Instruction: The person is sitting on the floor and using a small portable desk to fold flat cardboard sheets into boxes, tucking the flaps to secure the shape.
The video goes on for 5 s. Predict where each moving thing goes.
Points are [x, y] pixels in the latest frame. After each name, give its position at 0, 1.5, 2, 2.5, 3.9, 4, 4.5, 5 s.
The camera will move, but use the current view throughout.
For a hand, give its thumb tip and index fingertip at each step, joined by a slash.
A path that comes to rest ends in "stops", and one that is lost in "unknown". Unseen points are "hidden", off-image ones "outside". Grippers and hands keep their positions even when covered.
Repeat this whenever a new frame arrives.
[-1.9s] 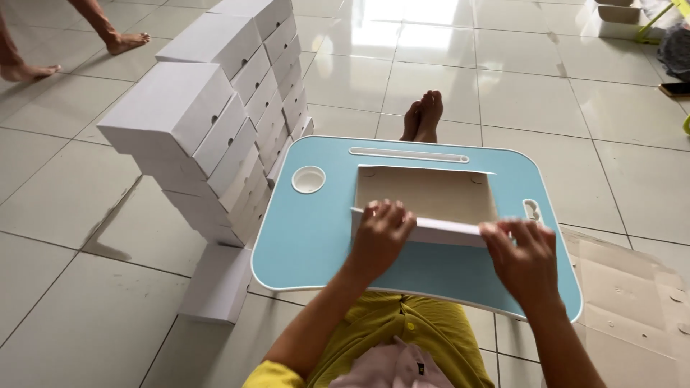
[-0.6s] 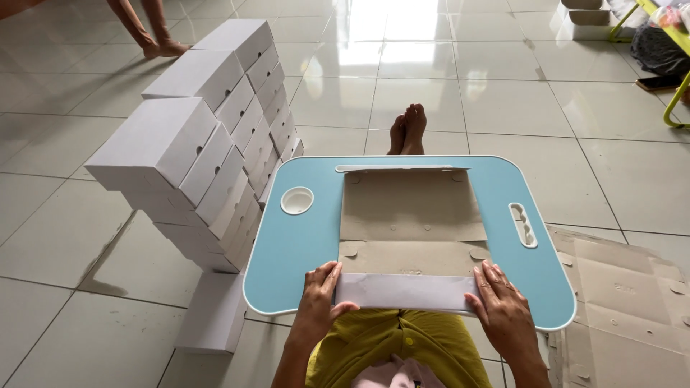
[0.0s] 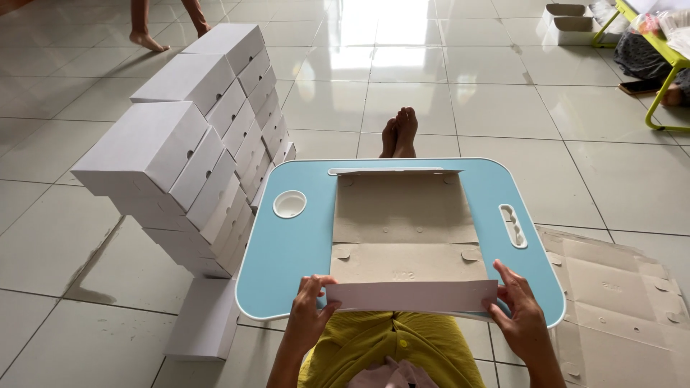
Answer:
white and brown cardboard box blank: [405, 242] [407, 242] [405, 236] [402, 234] [393, 238] stops
left hand: [340, 302]/[334, 285] [384, 322]/[389, 315] [402, 338]/[443, 309] [396, 333]/[443, 305] [328, 273]/[342, 255] [346, 271]/[364, 258] [371, 270]/[379, 258] [375, 269]/[377, 255]
right hand: [489, 306]/[498, 262] [458, 330]/[443, 317] [459, 327]/[444, 314] [483, 268]/[477, 246] [427, 256]/[418, 234] [429, 258]/[416, 236] [437, 240]/[466, 196] [435, 205]/[437, 189]

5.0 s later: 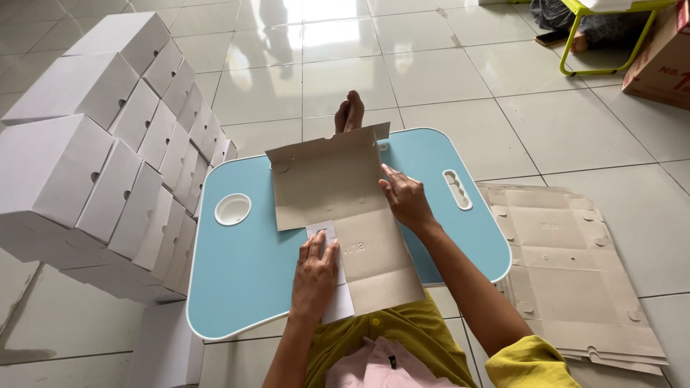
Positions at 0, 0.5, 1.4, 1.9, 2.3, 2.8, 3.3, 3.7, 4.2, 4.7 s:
left hand: [334, 257]/[334, 242] [332, 256]/[337, 241] [313, 208]/[318, 203] [319, 210]/[323, 203] [320, 210]/[325, 204] [323, 209]/[299, 187] [314, 205]/[300, 189] [314, 205]/[303, 191] [296, 171]/[291, 158] [292, 166]/[282, 159]
right hand: [382, 181]/[382, 165] [352, 205]/[357, 188] [385, 183]/[381, 166] [411, 176]/[404, 161] [382, 196]/[375, 193] [376, 202]/[385, 159] [374, 202]/[372, 175] [375, 202]/[372, 184] stops

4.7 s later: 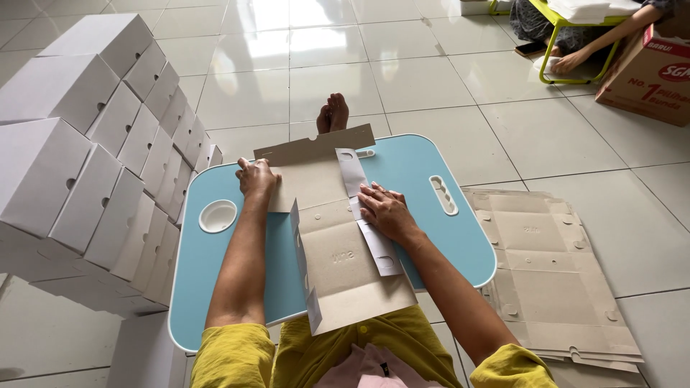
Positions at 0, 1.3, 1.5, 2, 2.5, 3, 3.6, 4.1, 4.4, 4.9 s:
white and brown cardboard box blank: [329, 221] [328, 223] [329, 225] [340, 235] [344, 238] [338, 242] [341, 236] stops
left hand: [278, 174]/[268, 167] [303, 190]/[295, 174] [304, 190]/[297, 176] [299, 193]/[268, 174] [303, 193]/[295, 159] [315, 177]/[302, 163] [307, 367]/[265, 299] [345, 342]/[340, 313] [347, 337]/[332, 311] [331, 321]/[331, 303]
right hand: [360, 210]/[357, 195] [345, 187]/[343, 173] [345, 184]/[342, 174] [355, 174]/[374, 131] [335, 164]/[338, 142] [322, 178]/[336, 157] [438, 325]/[440, 258] [383, 334]/[383, 293] [391, 335]/[396, 314] [397, 330]/[397, 324]

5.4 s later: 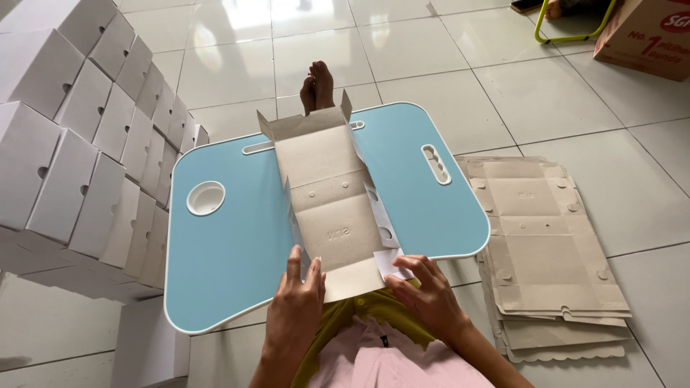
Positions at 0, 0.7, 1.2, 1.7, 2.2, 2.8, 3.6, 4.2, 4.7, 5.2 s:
white and brown cardboard box blank: [329, 197] [329, 201] [327, 204] [325, 207] [318, 206] [315, 204] [316, 204] [314, 205] [317, 204] [329, 202]
left hand: [322, 277]/[316, 261] [302, 294]/[295, 278] [286, 280]/[285, 289] [278, 275]/[267, 298] [379, 268]/[374, 258] [371, 264]/[368, 250] [370, 263]/[367, 249] [369, 260]/[368, 246] [377, 257]/[375, 235] [289, 263]/[280, 238]
right hand: [390, 282]/[390, 280] [393, 280]/[390, 272] [387, 257]/[390, 260] [385, 239]/[402, 255] [371, 246]/[386, 264] [379, 248]/[372, 245] [381, 250]/[373, 244] [377, 241]/[378, 235] [381, 244]/[370, 234] [399, 233]/[400, 218]

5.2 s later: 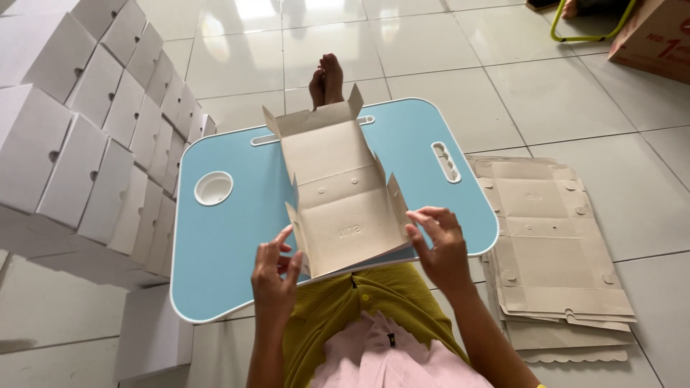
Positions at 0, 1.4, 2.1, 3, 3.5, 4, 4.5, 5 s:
white and brown cardboard box blank: [340, 194] [355, 183] [343, 188] [329, 187] [324, 186] [326, 188] stops
left hand: [298, 254]/[289, 229] [353, 257]/[345, 237] [335, 253]/[325, 237] [366, 149]/[359, 143] [361, 181]/[364, 171] [360, 186]/[365, 174] [368, 193]/[371, 179] [285, 200]/[279, 180]
right hand: [409, 227]/[411, 213] [367, 255]/[363, 241] [341, 268]/[338, 260] [383, 180]/[385, 187] [379, 178]/[375, 182] [377, 181]/[374, 187] [373, 178]/[372, 183] [371, 181]/[375, 174]

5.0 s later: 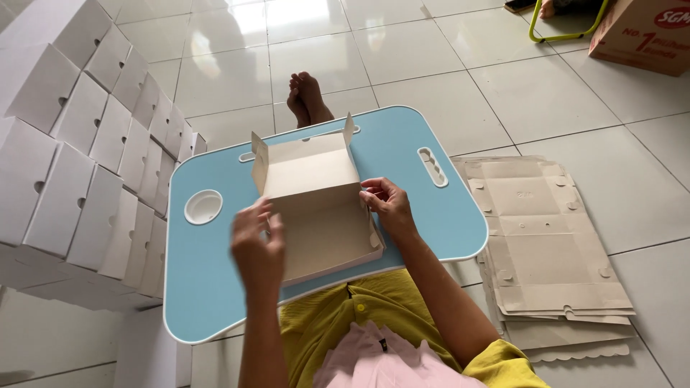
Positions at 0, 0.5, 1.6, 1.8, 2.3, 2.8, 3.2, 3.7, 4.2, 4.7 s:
white and brown cardboard box blank: [317, 205] [319, 205] [335, 204] [338, 205] [341, 216] [342, 219] [343, 219] [342, 218] [345, 217] [349, 212]
left hand: [272, 218]/[265, 198] [284, 245]/[266, 215] [309, 269]/[297, 219] [305, 272]/[288, 219] [292, 250]/[279, 224] [296, 245]/[291, 234] [300, 245]/[292, 235] [303, 244]/[292, 242] [303, 243]/[291, 240] [307, 238]/[293, 229]
right hand: [359, 193]/[362, 185] [366, 190]/[365, 183] [308, 216]/[305, 230] [321, 224]/[309, 220] [311, 245]/[313, 246] [314, 247]/[309, 243] [316, 248]/[308, 239] [315, 248]/[307, 241] [311, 250]/[307, 242] [322, 241]/[312, 237]

